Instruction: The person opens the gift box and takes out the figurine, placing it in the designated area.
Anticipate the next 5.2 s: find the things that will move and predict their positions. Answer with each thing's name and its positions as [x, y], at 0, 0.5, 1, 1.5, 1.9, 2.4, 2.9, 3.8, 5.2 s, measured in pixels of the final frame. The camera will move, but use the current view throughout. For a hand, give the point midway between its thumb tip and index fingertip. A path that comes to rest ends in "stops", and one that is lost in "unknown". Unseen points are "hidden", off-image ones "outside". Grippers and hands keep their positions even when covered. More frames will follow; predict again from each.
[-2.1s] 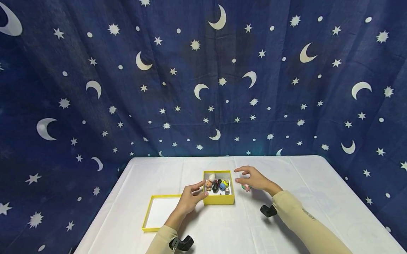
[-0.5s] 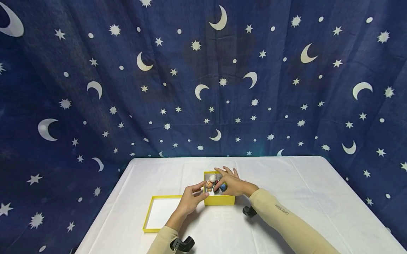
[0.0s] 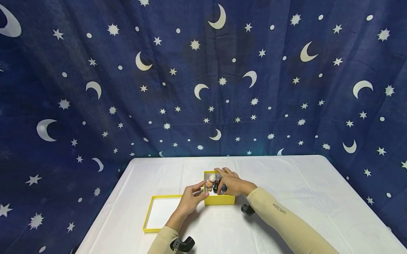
small gray figurine: hidden hidden hidden hidden hidden [220, 181] [225, 171] [229, 172] [237, 164]
right hand: [222, 198] [224, 198] [226, 198] [224, 198] [221, 194] [221, 184] [227, 174] [229, 174] [240, 169]

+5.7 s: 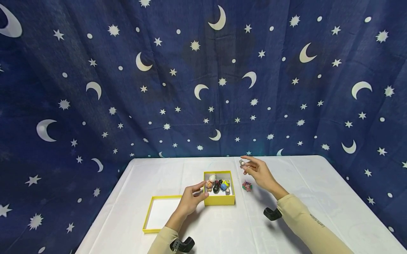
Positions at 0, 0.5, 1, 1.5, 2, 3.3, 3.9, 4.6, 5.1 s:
small gray figurine: [242, 163] [246, 165] [250, 170] [255, 177] [257, 182] [257, 184] hidden hidden hidden
right hand: [244, 163] [247, 167] [251, 172] [255, 179] [258, 185] [257, 182] [246, 179] [231, 180] [223, 180]

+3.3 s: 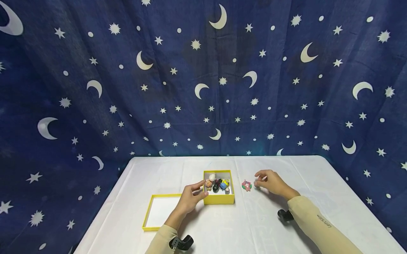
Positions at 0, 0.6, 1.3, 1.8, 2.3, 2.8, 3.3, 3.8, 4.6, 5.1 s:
right hand: [257, 181] [245, 178] [231, 180] [223, 179] [218, 179] [215, 179] stops

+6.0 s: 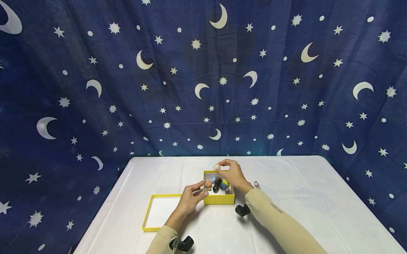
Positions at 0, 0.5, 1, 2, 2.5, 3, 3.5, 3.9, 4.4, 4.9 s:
round white figurine: [217, 167] [221, 163] [222, 166] [230, 164] [239, 165] [248, 168] [255, 172] [260, 175] [263, 178] [265, 182]
right hand: [218, 169] [221, 162] [220, 167] [230, 162] [238, 166] [247, 169] [254, 172] [259, 175] [263, 180] [265, 184]

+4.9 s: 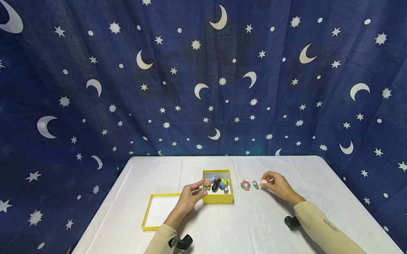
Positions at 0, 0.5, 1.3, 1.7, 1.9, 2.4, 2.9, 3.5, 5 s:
right hand: [264, 183] [264, 185] [264, 186] [264, 185] [264, 182] [260, 177] [251, 176] [241, 178] [213, 182]

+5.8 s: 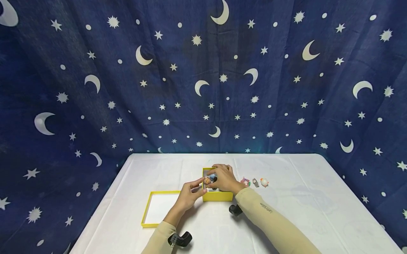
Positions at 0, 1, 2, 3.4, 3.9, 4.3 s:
peach-colored doll figurine: [207, 181] [207, 181] [208, 181] [214, 168] [216, 168] [219, 170]
right hand: [208, 183] [209, 183] [209, 183] [214, 170] [215, 168] [220, 169]

